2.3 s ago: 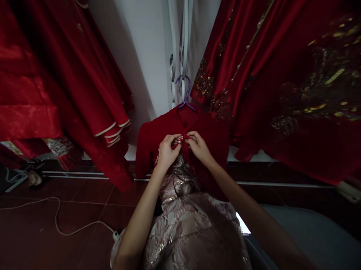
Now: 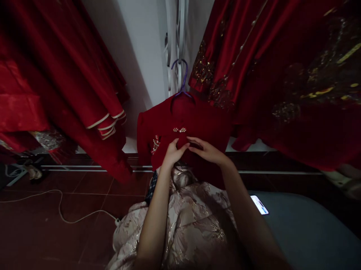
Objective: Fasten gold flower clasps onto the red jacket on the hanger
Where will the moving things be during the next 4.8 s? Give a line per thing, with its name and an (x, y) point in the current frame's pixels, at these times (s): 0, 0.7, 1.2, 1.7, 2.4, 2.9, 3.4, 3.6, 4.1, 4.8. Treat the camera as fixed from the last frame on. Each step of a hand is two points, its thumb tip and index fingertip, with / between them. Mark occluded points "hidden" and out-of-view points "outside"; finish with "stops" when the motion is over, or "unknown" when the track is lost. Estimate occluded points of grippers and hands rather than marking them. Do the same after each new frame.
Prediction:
left hand: (187, 143)/(186, 141) (166, 143)/(160, 141) (172, 153)/(171, 149) (164, 150)/(166, 147) (159, 145)/(156, 140) (161, 141)/(159, 137) (160, 141)/(159, 138) (160, 142)/(158, 138) (159, 143)/(159, 140) (162, 161)/(160, 155)
right hand: (190, 147)/(186, 139) (185, 169)/(183, 161) (184, 164)/(182, 162) (175, 155)/(174, 153) (168, 147)/(169, 146) (164, 141)/(165, 139) (164, 140)/(165, 139) (163, 140)/(164, 138) (163, 139)/(165, 139) (179, 161)/(180, 156)

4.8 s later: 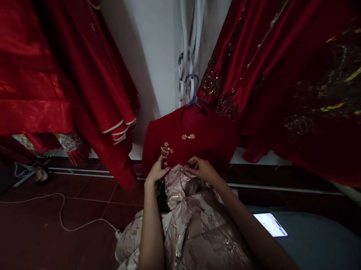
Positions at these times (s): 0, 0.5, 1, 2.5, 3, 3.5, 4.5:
left hand: (170, 168)/(169, 162) (173, 164)/(173, 158) (177, 166)/(175, 164) unknown
right hand: (188, 169)/(188, 164) (188, 164)/(190, 165) (185, 166)/(184, 162) (192, 161)/(189, 157) (191, 162)/(188, 159) (191, 162)/(189, 160) (181, 166)/(181, 164)

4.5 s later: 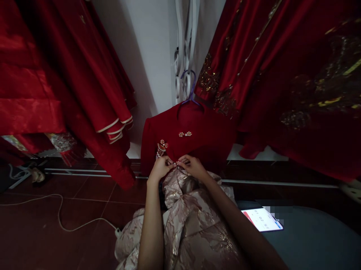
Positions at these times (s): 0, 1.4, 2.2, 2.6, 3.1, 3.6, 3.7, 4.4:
left hand: (176, 166)/(173, 165) (178, 166)/(172, 164) (175, 165)/(172, 164) (175, 166)/(171, 164) (165, 148)/(167, 147) (167, 149)/(169, 146) (167, 149)/(168, 147) (174, 145)/(175, 147)
right hand: (179, 163)/(179, 162) (178, 164)/(177, 161) (178, 164)/(177, 161) (177, 165)/(177, 161) (185, 165)/(182, 164) (185, 172)/(181, 172) stops

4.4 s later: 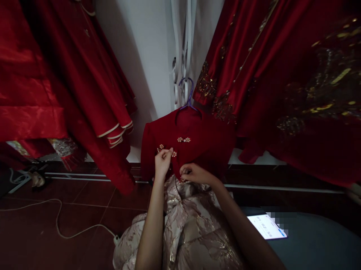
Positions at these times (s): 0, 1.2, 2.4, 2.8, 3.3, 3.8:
red jacket with gold flower clasps: (187, 146) (193, 144) hidden hidden (151, 177) (151, 177)
pink and gold brocade dress: (187, 222) (187, 222) hidden (193, 202) (193, 202) (190, 204)
left hand: (173, 150)/(174, 152) (185, 138)/(182, 137) unknown
right hand: (184, 178)/(181, 178) (188, 166)/(185, 165) unknown

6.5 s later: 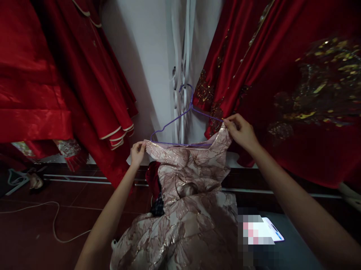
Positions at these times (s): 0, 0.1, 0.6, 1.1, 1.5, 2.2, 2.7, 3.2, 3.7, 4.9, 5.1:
red jacket with gold flower clasps: (152, 178) (152, 178) (152, 178) (146, 169) (144, 165) (151, 149) (158, 150) (159, 144) (151, 147) (151, 149) (154, 145)
left hand: (144, 144)/(145, 144) (145, 143)/(146, 143) (152, 129)/(157, 131) unknown
right hand: (225, 122)/(225, 123) (225, 122)/(225, 123) (220, 126)/(220, 127) (219, 126)/(220, 128) (219, 127)/(220, 127) (220, 126)/(221, 128) (219, 125)/(223, 132) (189, 125)/(192, 130) (177, 129)/(169, 132) (181, 136)/(179, 129) (192, 128)/(190, 121)

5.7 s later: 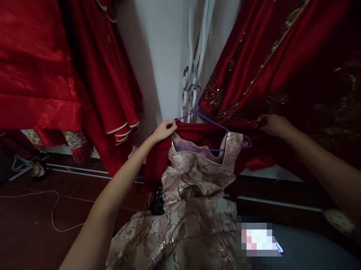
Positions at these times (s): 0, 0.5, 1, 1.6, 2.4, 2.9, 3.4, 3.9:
red jacket with gold flower clasps: (195, 137) (195, 139) (195, 136) (195, 136) (191, 151) (190, 155) stops
left hand: (176, 127)/(173, 130) (179, 131)/(179, 132) (175, 137)/(175, 134) (171, 139)/(170, 136) (189, 153)/(184, 149) (188, 154)/(189, 151) stops
right hand: (259, 129)/(256, 125) (240, 138)/(231, 136) (203, 163)/(202, 158) (220, 139)/(224, 136) (195, 155)/(196, 148) (194, 153)/(194, 148) stops

